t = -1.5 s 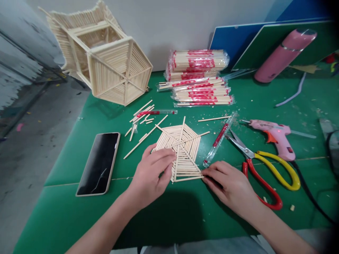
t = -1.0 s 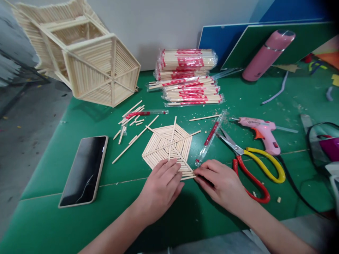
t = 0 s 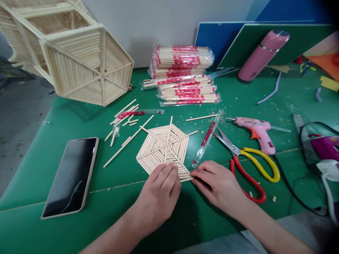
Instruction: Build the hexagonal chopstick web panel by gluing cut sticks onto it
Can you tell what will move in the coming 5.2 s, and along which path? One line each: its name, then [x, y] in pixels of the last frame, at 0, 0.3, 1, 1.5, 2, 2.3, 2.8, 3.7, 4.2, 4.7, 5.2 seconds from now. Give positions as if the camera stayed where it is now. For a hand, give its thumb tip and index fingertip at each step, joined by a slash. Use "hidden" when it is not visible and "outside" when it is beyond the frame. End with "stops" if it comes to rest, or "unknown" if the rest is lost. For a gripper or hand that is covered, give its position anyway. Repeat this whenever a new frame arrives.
long cut chopstick piece: [183, 180] [189, 178] [190, 178] [190, 178] [192, 178] [191, 178] [191, 178] [192, 178] [191, 180] [179, 184] [178, 184]
left hand: [177, 186]/[182, 177] [182, 182]/[187, 175] [187, 185]/[190, 177] [186, 184]/[190, 176] [186, 182]/[191, 174] [185, 182]/[190, 174] [186, 183]/[190, 175] [188, 179]/[189, 176] [190, 180]/[190, 176] [168, 191]/[171, 181] [164, 189]/[169, 183]
right hand: [195, 180]/[190, 177] [195, 180]/[190, 176] [195, 179]/[191, 179] [195, 179]/[192, 178] [198, 181]/[192, 177] [195, 180]/[191, 179] [195, 179]/[191, 178] [214, 183]/[209, 178] [196, 181]/[192, 178] stops

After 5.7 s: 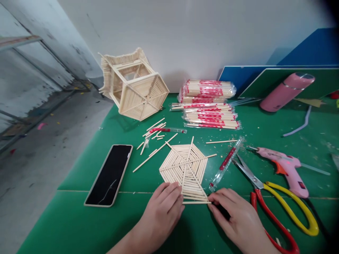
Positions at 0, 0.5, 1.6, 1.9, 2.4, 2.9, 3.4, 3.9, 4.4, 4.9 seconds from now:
medium cut chopstick piece: [144, 147] [144, 145] [150, 157] [146, 152] stops
left hand: [184, 206]/[188, 200] [145, 153]/[142, 157] [147, 171]/[146, 176] [141, 157]/[140, 162] [150, 154]/[148, 157] [154, 153]/[150, 158] [187, 196]/[185, 201] [188, 196]/[185, 203] [186, 208]/[196, 202] [189, 212]/[196, 203]

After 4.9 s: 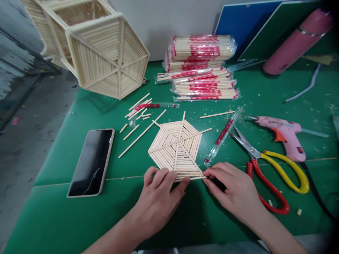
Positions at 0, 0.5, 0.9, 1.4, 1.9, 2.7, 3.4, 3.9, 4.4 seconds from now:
long cut chopstick piece: [191, 179] [191, 178] [191, 179] [192, 178] [191, 178] [190, 180] [192, 178] [191, 179] [184, 181]
left hand: [181, 191]/[189, 181] [183, 191]/[190, 180] [174, 182]/[178, 179] [177, 177]/[179, 182] [177, 178]/[179, 179] [180, 181]/[179, 185] [182, 178]/[182, 184] [179, 181]/[182, 176] [179, 181]/[181, 180]
right hand: [208, 179]/[203, 176] [209, 178]/[204, 176] [208, 178]/[203, 177] [208, 178]/[203, 175] [208, 179]/[203, 176] [207, 180]/[202, 178] [208, 179]/[202, 176] [211, 185]/[208, 176] [196, 176]/[189, 169]

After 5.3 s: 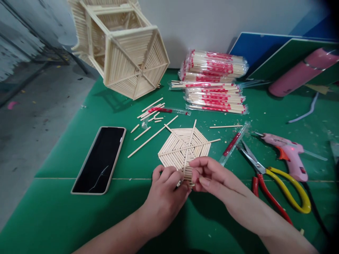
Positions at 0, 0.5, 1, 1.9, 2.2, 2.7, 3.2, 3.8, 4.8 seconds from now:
long cut chopstick piece: hidden hidden [193, 187] [198, 188] [199, 188] [196, 188] [186, 188] [185, 187] [196, 187]
left hand: [189, 187]/[188, 192] [188, 188]/[191, 188] [188, 188]/[190, 190] [186, 187]/[190, 187] [188, 187]/[191, 186] [175, 176]/[178, 176] [178, 185]/[183, 184] [179, 184]/[183, 186] [184, 187]/[183, 189]
right hand: [200, 175]/[192, 169] [198, 178]/[188, 170] [202, 175]/[193, 169] [203, 172]/[197, 157] [212, 171]/[206, 164] [214, 187]/[211, 178] [188, 187]/[186, 184] [188, 187]/[185, 186] [214, 190]/[209, 186]

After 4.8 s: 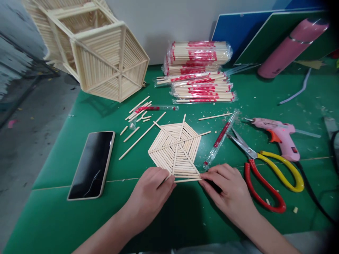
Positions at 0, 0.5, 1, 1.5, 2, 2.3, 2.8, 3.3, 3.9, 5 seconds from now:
short cut chopstick piece: [167, 177] [171, 176] [170, 176] [168, 175] hidden hidden hidden [167, 175] [194, 167] hidden
long cut chopstick piece: [187, 181] [187, 180] [187, 180] [186, 180] [187, 180] [186, 180] [185, 181] [186, 179] [199, 178] [190, 178]
left hand: [174, 182]/[174, 184] [173, 182]/[182, 182] [172, 183]/[181, 182] [172, 183]/[177, 182] [173, 183]/[179, 180] [172, 182]/[180, 181] [168, 184]/[174, 181] [170, 183]/[176, 180] [198, 178]/[199, 176] [165, 173]/[171, 167]
right hand: [205, 181]/[200, 178] [204, 180]/[199, 178] [204, 180]/[199, 179] [204, 180]/[200, 179] [203, 180]/[200, 179] [203, 180]/[200, 179] [203, 180]/[199, 180] [203, 179]/[199, 178] [206, 180]/[202, 177] [212, 178]/[205, 167]

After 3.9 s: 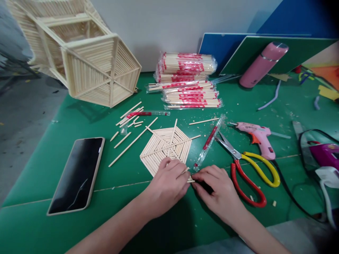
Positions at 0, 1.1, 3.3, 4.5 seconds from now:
short cut chopstick piece: [186, 170] hidden [183, 172] [208, 228]
long cut chopstick piece: [190, 181] [182, 181] stops
left hand: [189, 181]/[190, 178] [157, 177]/[163, 171] [189, 178]/[187, 159] [214, 222]/[210, 232]
right hand: [196, 183]/[193, 180] [202, 180]/[196, 170] [201, 183]/[194, 173] [208, 216]/[196, 219]

